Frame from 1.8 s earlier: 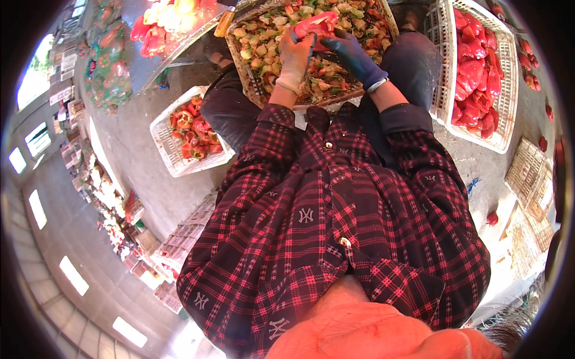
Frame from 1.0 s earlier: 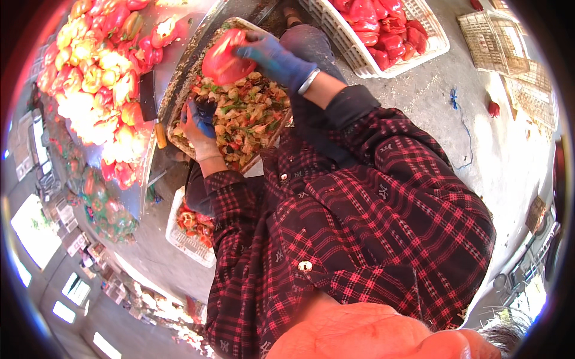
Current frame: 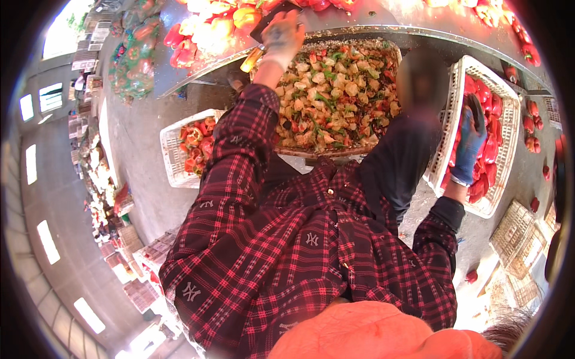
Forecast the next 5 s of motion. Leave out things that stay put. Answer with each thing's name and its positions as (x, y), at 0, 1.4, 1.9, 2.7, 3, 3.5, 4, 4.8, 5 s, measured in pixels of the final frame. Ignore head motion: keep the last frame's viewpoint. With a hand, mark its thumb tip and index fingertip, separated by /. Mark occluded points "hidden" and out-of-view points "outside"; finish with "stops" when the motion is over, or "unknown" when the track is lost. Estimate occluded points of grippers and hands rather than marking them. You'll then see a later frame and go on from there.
left hand: (302, 26)/(295, 15) (369, 69)/(372, 68) (369, 75)/(366, 66) (361, 81)/(360, 78) (353, 80)/(345, 73) (343, 76)/(342, 70) (347, 100)/(348, 99) (340, 73)/(335, 57) (320, 3)/outside
right hand: (466, 107)/(471, 96) (384, 71)/(372, 58) (374, 75)/(370, 63) (379, 79)/(367, 71) (374, 76)/(364, 67) (377, 72)/(368, 66) (376, 82)/(371, 70) (474, 159)/(480, 155) (469, 117)/(475, 110)

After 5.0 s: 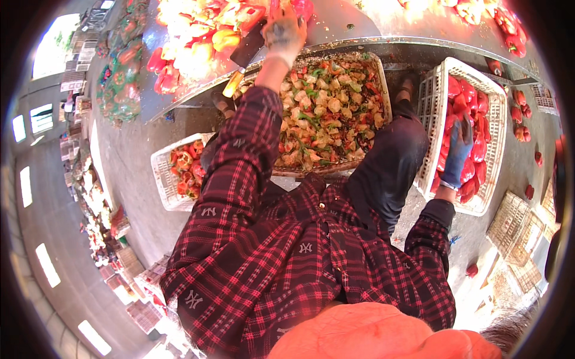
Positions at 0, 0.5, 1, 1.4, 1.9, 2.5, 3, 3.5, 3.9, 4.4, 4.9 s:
red bell pepper half: (303, 9) (356, 73) (348, 92) (368, 80) (361, 79) (355, 81) (357, 87) (370, 80) (369, 83) (359, 85) (363, 84)
red bell pepper half: (279, 8) (333, 57) (318, 87) (307, 42) hidden hidden hidden hidden hidden hidden hidden
left hand: (307, 21)/(298, 13) (353, 89)/(347, 65) (312, 81)/(323, 79) (311, 41)/(298, 35) (346, 71)/(347, 77) (344, 77)/(348, 73) (341, 98)/(335, 88) (366, 86)/(360, 69) (365, 87)/(362, 67) (349, 87)/(346, 70) (352, 106)/(354, 93)
right hand: (457, 123)/(462, 116) (357, 70)/(355, 60) (362, 80)/(349, 73) (385, 73)/(371, 65) (357, 81)/(365, 57) (376, 76)/(357, 69) (367, 79)/(356, 70) (379, 74)/(361, 65) (379, 75)/(360, 68) (374, 75)/(353, 69) (372, 78)/(361, 72)

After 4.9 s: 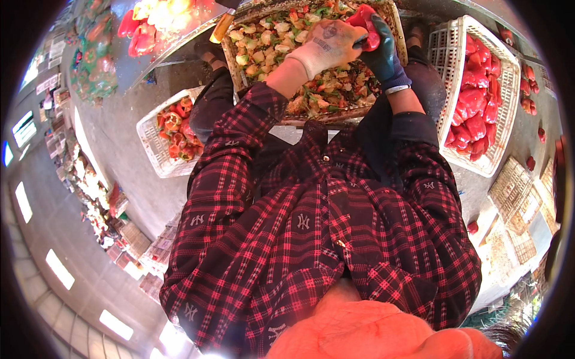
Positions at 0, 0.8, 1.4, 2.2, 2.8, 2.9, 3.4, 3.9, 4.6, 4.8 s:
red bell pepper half: (364, 27) (362, 30) (350, 35) (369, 30) hidden hidden hidden hidden hidden hidden
red bell pepper half: hidden hidden hidden hidden outside outside (375, 26) (368, 40) stops
left hand: (356, 49)/(357, 35) (358, 43)/(357, 32) (350, 53)/(345, 43) (313, 24)/(308, 17) outside outside (355, 39)/(363, 18) (369, 47)/(370, 34) (364, 45)/(363, 36) (357, 46)/(351, 32)
right hand: (378, 20)/(365, 14) (374, 22)/(358, 15) (361, 24)/(345, 21) (391, 25)/(372, 12) (481, 96)/(486, 88) (469, 67)/(469, 53) (397, 23)/(381, 7) (383, 31)/(366, 17) (375, 37)/(364, 19) (377, 32)/(361, 22)

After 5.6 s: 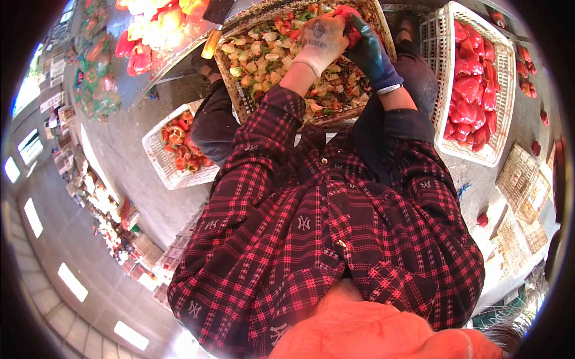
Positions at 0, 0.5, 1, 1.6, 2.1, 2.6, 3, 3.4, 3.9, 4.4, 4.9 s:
red bell pepper half: (347, 24) (347, 24) (405, 26) hidden hidden hidden hidden hidden hidden hidden hidden
red bell pepper half: hidden hidden hidden hidden outside (357, 26) (352, 37) (348, 44) stops
red bell pepper half: hidden hidden hidden hidden hidden (322, 19) (313, 39) (308, 47) stops
left hand: (350, 30)/(343, 22) (346, 44)/(346, 32) (302, 44)/(305, 44) (266, 8)/(260, 4) outside (344, 48)/(342, 26) (341, 51)/(344, 35) (316, 39)/(318, 33) (351, 43)/(349, 39) (340, 50)/(339, 42) (347, 65)/(351, 63)
right hand: (359, 20)/(344, 13) (359, 20)/(347, 14) (437, 16)/(403, 9) (456, 117)/(465, 116) (395, 19)/(390, 5) (374, 18)/(360, 12) (360, 27)/(349, 27) (358, 32)/(345, 23) (354, 29)/(342, 21) (355, 30)/(344, 24) (358, 31)/(349, 26)

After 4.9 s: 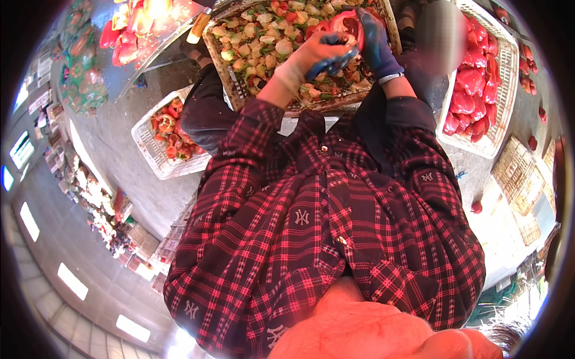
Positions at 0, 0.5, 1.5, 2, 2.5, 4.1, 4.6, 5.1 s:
red bell pepper half: (347, 30) (345, 32) (350, 17) (313, 5) outside hidden hidden hidden
red bell pepper half: (313, 33) (303, 36) (290, 40) (253, 43) hidden (252, 42) (261, 31) (337, 29)
left hand: (348, 50)/(351, 48) (328, 35)/(321, 27) (287, 40)/(272, 24) (305, 13)/(302, 5) (266, 19)/(277, 1) (264, 49)/(252, 40) (257, 27)/(257, 21) (334, 30)/(330, 18)
right hand: (360, 14)/(349, 9) (353, 14)/(344, 10) (373, 6)/outside (337, 16)/outside outside (483, 50)/(481, 40) (343, 31)/(336, 16) (346, 24)/(340, 13)

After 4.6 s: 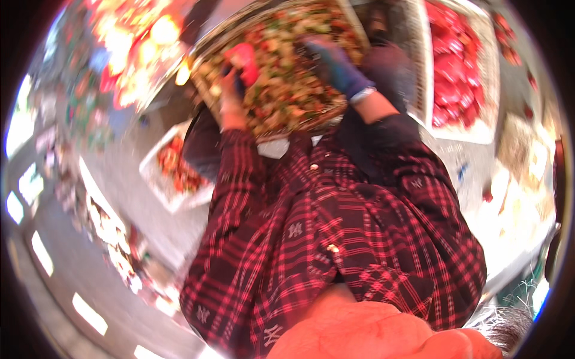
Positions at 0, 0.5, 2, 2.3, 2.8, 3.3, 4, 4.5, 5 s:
red bell pepper half: (242, 64) (306, 50) (316, 58) (318, 54) (261, 45) (372, 24) hidden hidden hidden
orange-red bell pepper: hidden hidden hidden hidden hidden hidden hidden (161, 21) (287, 16)
left hand: (236, 61)/(236, 55) (303, 52)/(298, 41) (312, 67)/(312, 54) (304, 52)/(298, 44) (245, 56)/(252, 42) (294, 39)/(301, 42) (251, 29)/(247, 24) (177, 20)/(172, 15) (261, 24)/(274, 14)
right hand: (312, 51)/(302, 37) (311, 44)/(304, 33) (326, 37)/(311, 37) (327, 37)/(317, 35) (326, 32)/(306, 34) (397, 26)/(385, 15) (466, 41)/(465, 36) outside (306, 1)/(286, 3)

